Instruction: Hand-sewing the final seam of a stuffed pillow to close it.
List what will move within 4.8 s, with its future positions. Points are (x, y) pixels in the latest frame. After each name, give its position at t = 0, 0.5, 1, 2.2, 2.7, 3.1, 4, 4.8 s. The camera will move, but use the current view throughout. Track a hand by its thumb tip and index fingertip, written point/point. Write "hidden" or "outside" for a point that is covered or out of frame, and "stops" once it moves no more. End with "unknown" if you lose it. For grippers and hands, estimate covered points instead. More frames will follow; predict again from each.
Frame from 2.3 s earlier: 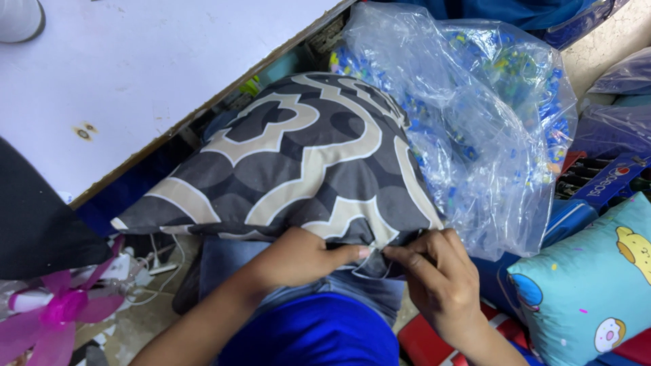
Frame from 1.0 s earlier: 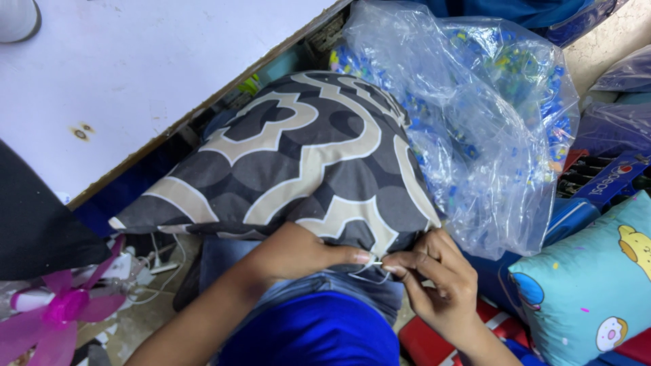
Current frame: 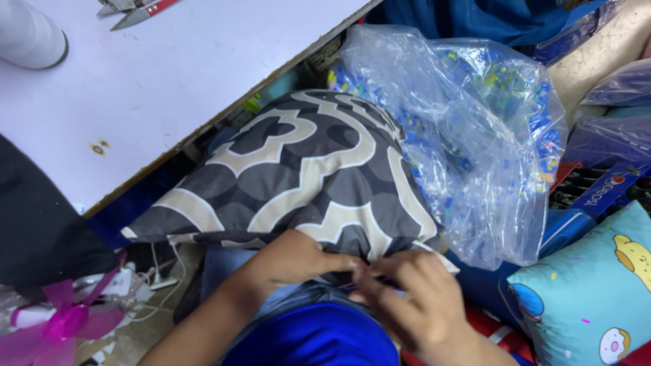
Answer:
gray and cream patterned pillow: (303, 178) (302, 180) (301, 181) (322, 184) (358, 197) (462, 221) (446, 253) (390, 210)
sewing needle with white thread: hidden hidden hidden (503, 251) (546, 158) outside hidden hidden
left hand: (365, 267)/(340, 268) (364, 269)/(330, 273) (365, 264)/(360, 242) (338, 242)/(342, 240) (224, 204)/(236, 188) unknown
right hand: (356, 293)/(360, 275) (406, 339)/(415, 347) unknown

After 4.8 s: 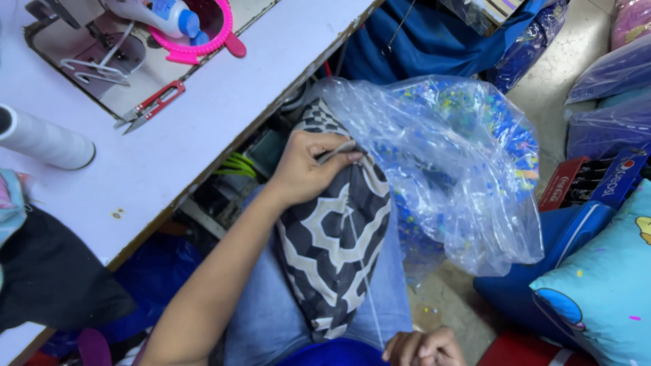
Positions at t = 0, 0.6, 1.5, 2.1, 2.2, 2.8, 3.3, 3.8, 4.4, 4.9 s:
gray and cream patterned pillow: (332, 224) (337, 224) (331, 224) (337, 206) (329, 199) (325, 221) (307, 220) (307, 221) (309, 220) (305, 209)
sewing needle with white thread: hidden hidden hidden hidden hidden hidden (426, 280) (396, 290) (388, 290) (386, 266)
left hand: (359, 153)/(360, 158) (376, 135)/(353, 160) (333, 301)/(308, 285) (292, 309)/(294, 303) (252, 289)/(257, 280) (239, 263)/(246, 252) (390, 270)/(390, 256) (383, 277)/(381, 287) (376, 299)/(382, 304) (367, 258)/(360, 249)
right hand: (427, 359)/(423, 355) (374, 337)/(376, 339) (357, 195)/(353, 197) (415, 138)/(419, 132) (447, 138)/(447, 131) (446, 265)/(450, 259) (436, 279)/(436, 277) (399, 315)/(408, 291) (393, 292)/(403, 284) (396, 280)/(396, 269)

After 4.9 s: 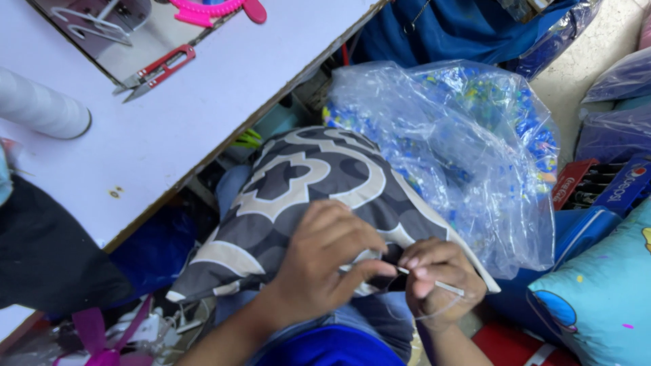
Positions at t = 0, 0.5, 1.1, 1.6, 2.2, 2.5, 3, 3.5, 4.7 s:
sewing needle with white thread: (403, 270) (420, 263) (430, 280) (418, 273) (415, 271) (414, 267) (408, 267) (400, 276) (398, 269)
left hand: (389, 266)/(380, 254) (369, 259)/(365, 262) (395, 254)/(389, 258) (387, 254)/(379, 265) (386, 255)/(376, 266) (385, 255)/(376, 266) (379, 254)/(375, 265) (377, 250)/(369, 264) (372, 252)/(362, 265)
right hand: (414, 287)/(413, 274) (433, 268)/(439, 266) (441, 284)/(449, 288) (423, 280)/(429, 283) (420, 281)/(426, 282) (423, 277)/(421, 272) (422, 268)/(416, 263) (417, 275)/(411, 268) (410, 274)/(408, 267)

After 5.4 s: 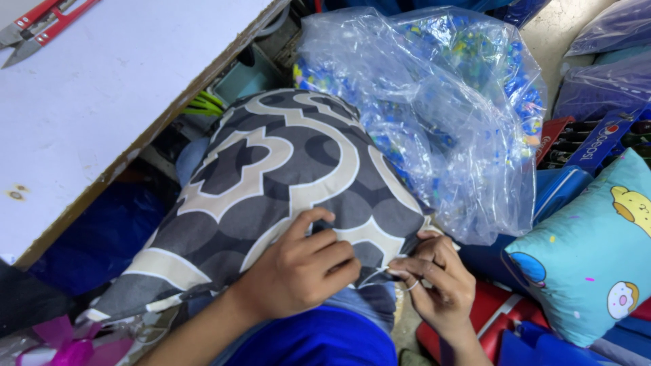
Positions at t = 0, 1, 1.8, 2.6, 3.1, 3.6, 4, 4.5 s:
gray and cream patterned pillow: (282, 198) (286, 194) (298, 201) (298, 195) (302, 197) (296, 200) (299, 212) (299, 212)
sewing needle with white thread: (379, 270) (378, 276) (594, 303) (379, 225) (358, 270) (376, 296) (392, 318) (413, 348)
left hand: (354, 254)/(346, 268) (363, 274)/(358, 279) (391, 287)/(392, 292) (345, 246)/(353, 255) (337, 255)/(334, 268) (344, 319)/(337, 324) (374, 357)/outside (378, 354)/(384, 354)
right hand: (398, 268)/(392, 264) (386, 276)/(393, 269) (615, 335)/(614, 315) (498, 307)/(458, 277) (515, 293)/(467, 277) (474, 257)/(471, 273) outside/(365, 356) (426, 350)/(453, 339)

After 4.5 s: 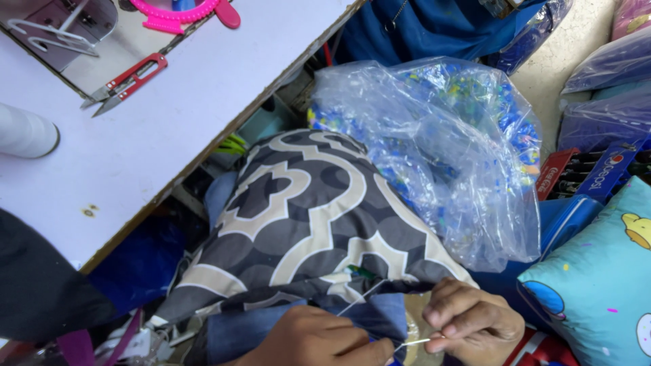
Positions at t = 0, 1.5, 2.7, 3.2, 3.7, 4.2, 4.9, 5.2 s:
left hand: (380, 346)/(385, 347) (398, 342)/(379, 351) (389, 340)/(385, 343) stops
right hand: (425, 347)/(447, 334) (422, 346)/(473, 332) (449, 311)/(485, 303) (447, 298)/(471, 300) (435, 281)/(499, 250) (460, 307)/(518, 269) (476, 317)/(525, 271) (471, 309)/(524, 268)

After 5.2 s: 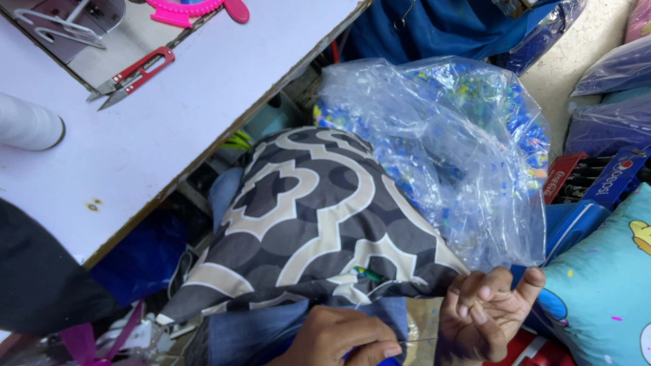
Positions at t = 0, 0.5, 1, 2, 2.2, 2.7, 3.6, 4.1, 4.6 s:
sewing needle with white thread: (419, 340) (419, 341) (419, 341) (418, 339) (418, 339) (402, 330) (376, 316) (385, 329) (384, 329)
left hand: (396, 343)/(393, 346) (396, 342)/(393, 346) (396, 343)/(393, 347) (395, 341)/(392, 343) (395, 342)/(391, 344) (383, 325)/(380, 331) (368, 304)/(359, 313) (379, 318)/(376, 319) (378, 321)/(379, 315)
right hand: (476, 312)/(532, 273) (481, 321)/(520, 298) (480, 319)/(532, 281) (472, 320)/(518, 291) (468, 317)/(529, 278) (461, 318)/(551, 274) (393, 327)/(452, 286) (389, 340)/(434, 302) (386, 336)/(432, 301)

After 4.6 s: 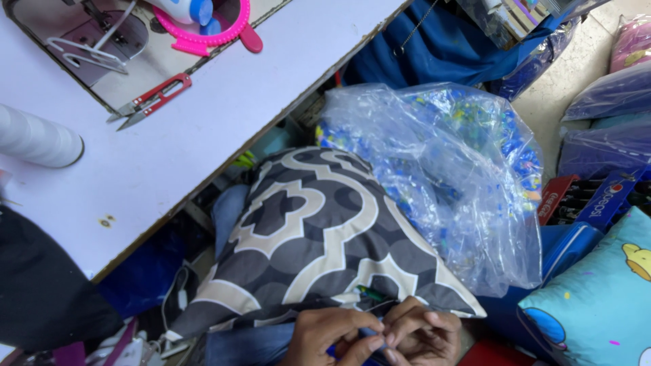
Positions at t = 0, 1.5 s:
sewing needle with white thread: (384, 343) (380, 322)
right hand: (387, 350)/(432, 314) (375, 359)/(412, 348)

